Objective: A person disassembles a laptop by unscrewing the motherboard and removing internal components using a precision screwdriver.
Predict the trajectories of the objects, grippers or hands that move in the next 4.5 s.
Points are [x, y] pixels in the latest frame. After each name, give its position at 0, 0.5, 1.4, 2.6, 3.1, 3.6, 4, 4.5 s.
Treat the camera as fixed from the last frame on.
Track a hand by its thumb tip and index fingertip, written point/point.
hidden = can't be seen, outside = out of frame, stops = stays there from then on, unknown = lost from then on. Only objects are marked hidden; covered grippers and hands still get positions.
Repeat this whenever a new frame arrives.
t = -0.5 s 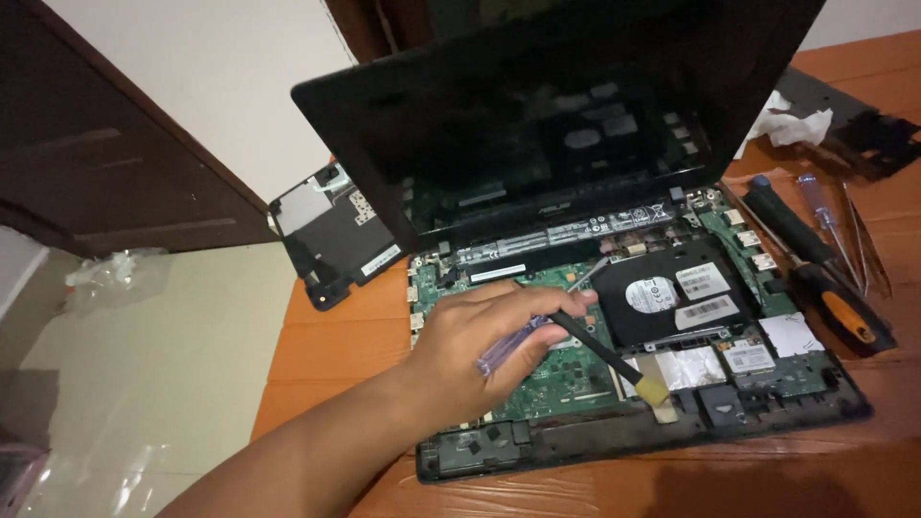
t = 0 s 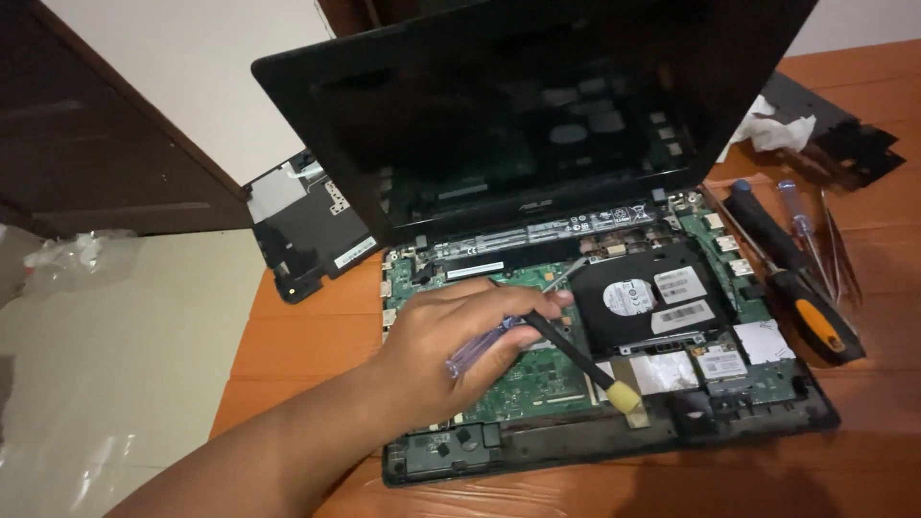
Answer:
clear purple-handled screwdriver: [505, 325] [478, 282] [434, 258] [483, 371] [526, 415] [636, 340] [637, 262] [640, 294]
black precision screwdriver with yellow cap: [571, 353] [538, 284] [651, 254] [585, 293] [557, 379] [509, 259] [475, 247] [494, 259]
left hand: [536, 334]/[556, 312] [508, 290]/[535, 272] [443, 249]/[486, 227] [457, 319]/[507, 305] [536, 328]/[574, 336] [507, 276]/[517, 254] [494, 259]/[515, 259] [507, 275]/[522, 293]

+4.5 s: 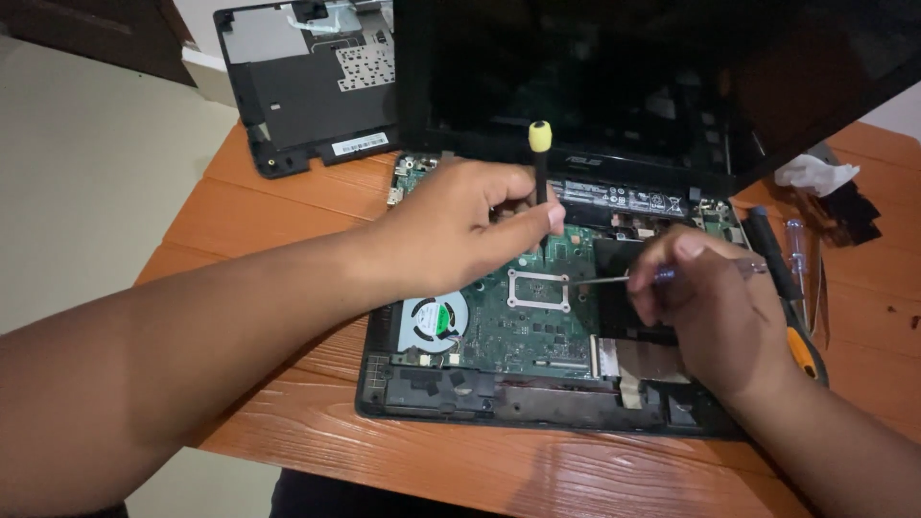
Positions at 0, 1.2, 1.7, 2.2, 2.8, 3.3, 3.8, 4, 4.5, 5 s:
clear purple-handled screwdriver: [665, 275] [655, 281] [649, 284] [647, 284] [645, 285] [645, 285] [647, 281] [647, 279] [650, 279] [671, 257]
black precision screwdriver with yellow cap: [541, 191] [546, 206] [549, 212] stops
left hand: [555, 212]/[555, 238] [564, 232]/[538, 256] [564, 241]/[512, 263] [565, 248]/[518, 267] [561, 248]/[516, 267] [561, 247]/[518, 267] [564, 246]/[526, 267] [564, 246]/[524, 269] [563, 245]/[519, 266] [562, 247]/[527, 270]
right hand: [681, 244]/[641, 284] [664, 250]/[625, 297] [658, 254]/[616, 301] [655, 257]/[613, 299] [656, 256]/[611, 301] [654, 256]/[613, 301] [657, 250]/[616, 299] [658, 249]/[619, 297] [658, 249]/[621, 296] [695, 239]/[655, 258]

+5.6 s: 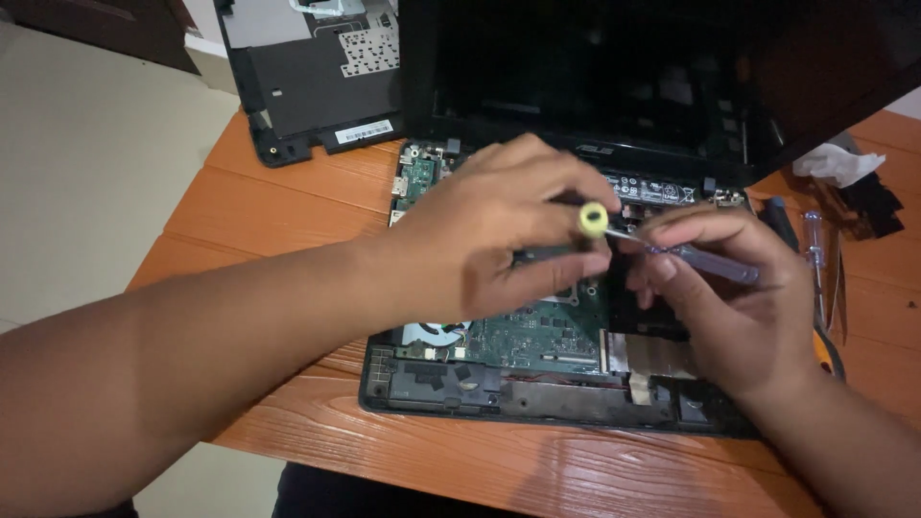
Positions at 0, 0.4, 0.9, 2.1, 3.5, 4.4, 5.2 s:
clear purple-handled screwdriver: [662, 250] [653, 229] [641, 282] [507, 109] [461, 133] [449, 161] [450, 163]
black precision screwdriver with yellow cap: [587, 226] [621, 289] [637, 350] [645, 286] [528, 214] [507, 238] [506, 244]
left hand: [598, 260]/[600, 248] [620, 290]/[617, 262] [611, 288]/[595, 298] [508, 180]/[520, 144] [475, 123]/[493, 156] [463, 167]/[467, 188] [467, 168]/[469, 188]
right hand: [650, 260]/[654, 243] [707, 360]/[814, 218] [620, 351]/[631, 331] [627, 289]/[614, 291] [539, 185]/[538, 195] [506, 236]/[502, 224] [511, 241]/[500, 231]

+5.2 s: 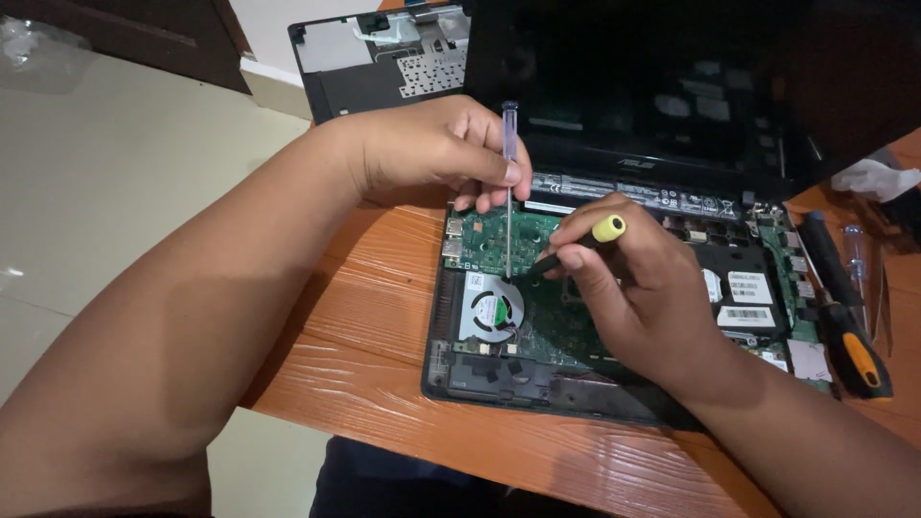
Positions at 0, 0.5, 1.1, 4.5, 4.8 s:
clear purple-handled screwdriver: [509, 178] [512, 179] [512, 181] [622, 54] [545, 112]
black precision screwdriver with yellow cap: [566, 252] [568, 239] [566, 245] hidden [611, 234]
left hand: [526, 183]/[525, 201] [527, 181]/[527, 203] [527, 181]/[526, 204] [617, 80]/[629, 145] [550, 107]/[552, 149]
right hand: [571, 248]/[558, 240] [565, 245]/[552, 195] [551, 262]/[574, 184] unknown

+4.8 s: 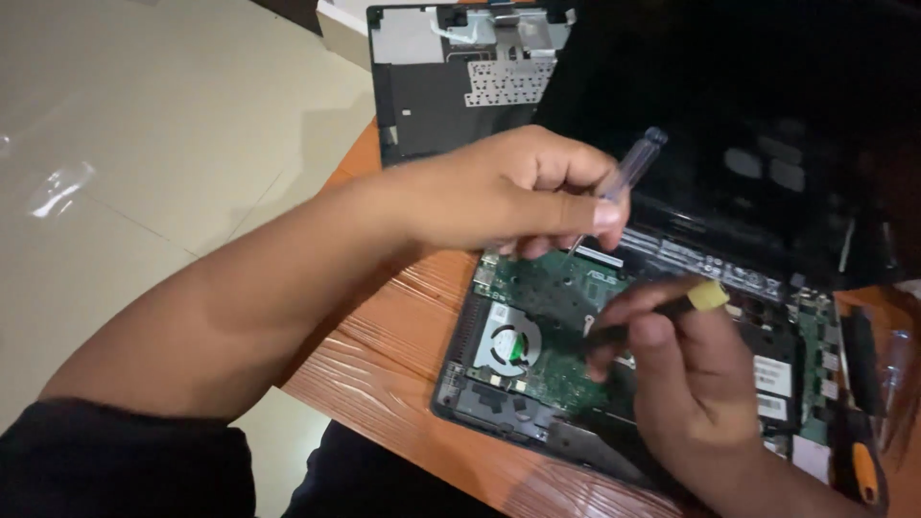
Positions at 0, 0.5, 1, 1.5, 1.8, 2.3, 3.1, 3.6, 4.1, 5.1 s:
clear purple-handled screwdriver: [612, 194] [544, 220] [547, 222] [545, 214] [543, 214] [542, 216] [544, 217] stops
black precision screwdriver with yellow cap: [648, 317] [633, 287] [617, 300] [609, 319] [601, 328] [594, 331] [583, 297] [595, 303] [602, 305] [597, 294]
left hand: [618, 196]/[610, 226] [546, 233]/[544, 259] [560, 218]/[555, 242] [556, 212]/[558, 235] [555, 211]/[557, 233] [556, 213]/[554, 235] [560, 219]/[555, 238] stops
right hand: [655, 332]/[626, 325] [631, 284]/[617, 290] [613, 298]/[602, 298] [598, 315]/[588, 313] [579, 330]/[576, 320] [584, 336]/[586, 272] [572, 324]/[595, 267] [574, 321]/[613, 283] [573, 319]/[611, 287] [573, 315]/[628, 244]

